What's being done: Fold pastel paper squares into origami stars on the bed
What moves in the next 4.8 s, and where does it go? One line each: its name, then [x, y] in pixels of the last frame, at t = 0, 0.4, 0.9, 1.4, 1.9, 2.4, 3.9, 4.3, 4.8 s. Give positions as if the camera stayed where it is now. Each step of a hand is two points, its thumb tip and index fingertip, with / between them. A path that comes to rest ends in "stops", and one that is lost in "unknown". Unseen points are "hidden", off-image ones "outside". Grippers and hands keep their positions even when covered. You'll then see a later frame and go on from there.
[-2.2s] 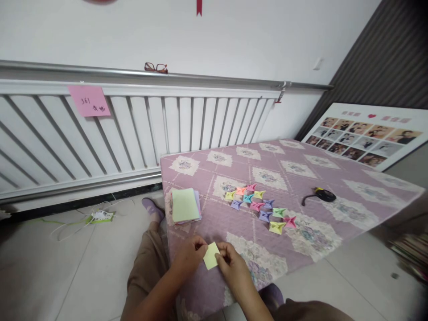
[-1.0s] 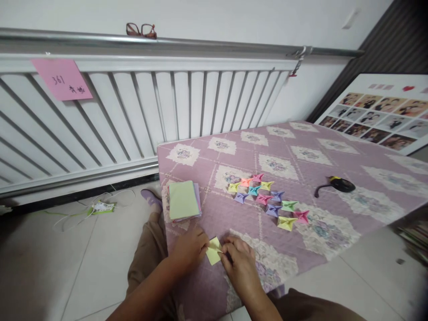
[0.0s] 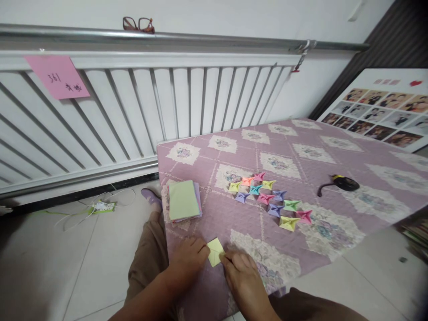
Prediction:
left hand: [205, 253]/[208, 252] [210, 271]/[215, 255] [209, 271]/[213, 256] [205, 262]/[211, 253] [208, 252]/[207, 252] [209, 254]/[209, 241] [204, 261]/[206, 264] [201, 258]/[203, 262] [202, 255]/[202, 258]
right hand: [228, 262]/[219, 256] [228, 270]/[218, 257] [218, 276]/[212, 260] [220, 278]/[212, 261] [221, 265]/[214, 262] [227, 256]/[222, 242] [227, 267]/[220, 265] [223, 258]/[222, 262] [220, 252]/[224, 261]

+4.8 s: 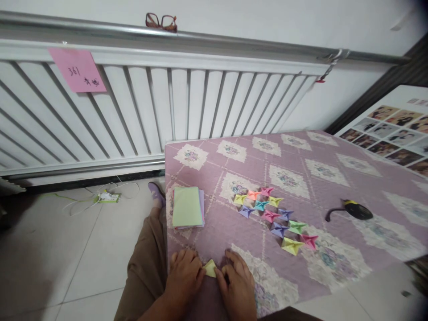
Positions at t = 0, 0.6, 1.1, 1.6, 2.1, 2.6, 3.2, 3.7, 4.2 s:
left hand: [200, 266]/[200, 269] [200, 265]/[199, 269] [210, 275]/[209, 274] [206, 284]/[209, 276] [198, 285]/[206, 272] [196, 279]/[203, 270] [202, 271]/[203, 270] stops
right hand: [218, 267]/[221, 277] [218, 266]/[221, 274] [222, 267]/[221, 268] [218, 296]/[207, 279] [217, 296]/[207, 280] [221, 281]/[212, 268] [218, 278]/[210, 266] [217, 275]/[211, 266] [216, 270]/[213, 273]

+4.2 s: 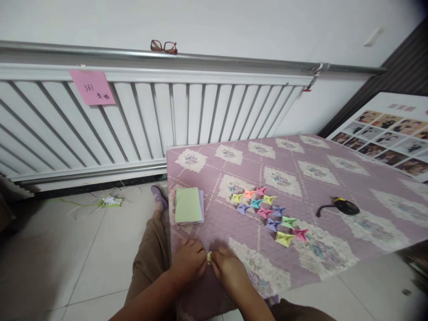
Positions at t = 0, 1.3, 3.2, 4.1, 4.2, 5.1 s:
pale yellow origami paper: [209, 258] [216, 253] stops
right hand: [216, 260]/[213, 263] [222, 251]/[219, 251] [222, 248]/[221, 247] [222, 245]/[223, 256] [223, 245]/[224, 255] [219, 247]/[218, 261]

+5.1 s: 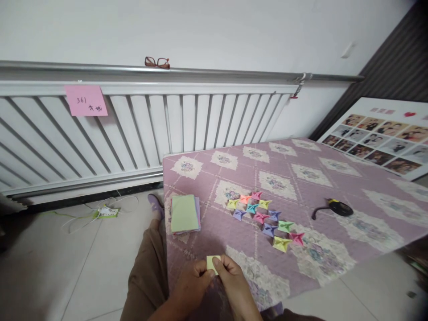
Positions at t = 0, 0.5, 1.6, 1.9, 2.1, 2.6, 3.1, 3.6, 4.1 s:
pale yellow origami paper: [213, 263] [214, 272] [211, 271] [211, 271] [210, 272] [211, 272] [211, 272] [211, 271] [210, 268]
left hand: [213, 271]/[213, 282] [212, 286]/[214, 287] [205, 269]/[207, 267] [205, 268]/[207, 268] [204, 269]/[207, 270] [205, 268]/[204, 273] [204, 273]/[203, 276] [204, 281]/[206, 277] [205, 289]/[210, 276]
right hand: [214, 256]/[213, 271] [216, 260]/[215, 268] [221, 273]/[214, 272] [221, 272]/[217, 276] [220, 272]/[216, 275] [219, 272]/[216, 276] [220, 275]/[216, 278] [223, 285]/[213, 275] [220, 288]/[208, 275]

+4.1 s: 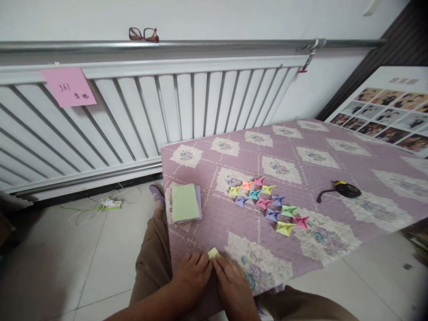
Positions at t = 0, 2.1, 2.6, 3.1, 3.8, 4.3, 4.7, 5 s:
pale yellow origami paper: [213, 254] hidden hidden [214, 257] [214, 259] [214, 263] stops

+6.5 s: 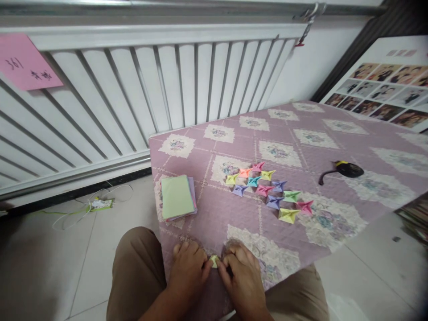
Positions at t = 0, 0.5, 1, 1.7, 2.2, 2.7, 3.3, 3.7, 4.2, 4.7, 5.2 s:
pale yellow origami paper: [214, 261] [214, 262] [218, 263] [215, 262] [215, 260] [215, 264] [215, 270] [215, 270] [217, 268] stops
left hand: [206, 258]/[204, 264] [206, 258]/[205, 262] [213, 268]/[215, 265] [205, 279]/[210, 267] [201, 273]/[210, 266] [205, 264]/[209, 268] [206, 268]/[209, 271] [206, 268]/[210, 270] [204, 265]/[206, 267] [203, 262]/[205, 263] [203, 267]/[209, 267]
right hand: [221, 258]/[224, 266] [220, 258]/[224, 265] [230, 269]/[222, 262] [223, 286]/[216, 269] [223, 281]/[216, 266] [226, 263]/[220, 260] [229, 276]/[221, 274] [222, 271]/[218, 272] [228, 270]/[226, 275] [231, 269]/[229, 272] [232, 270]/[228, 274]

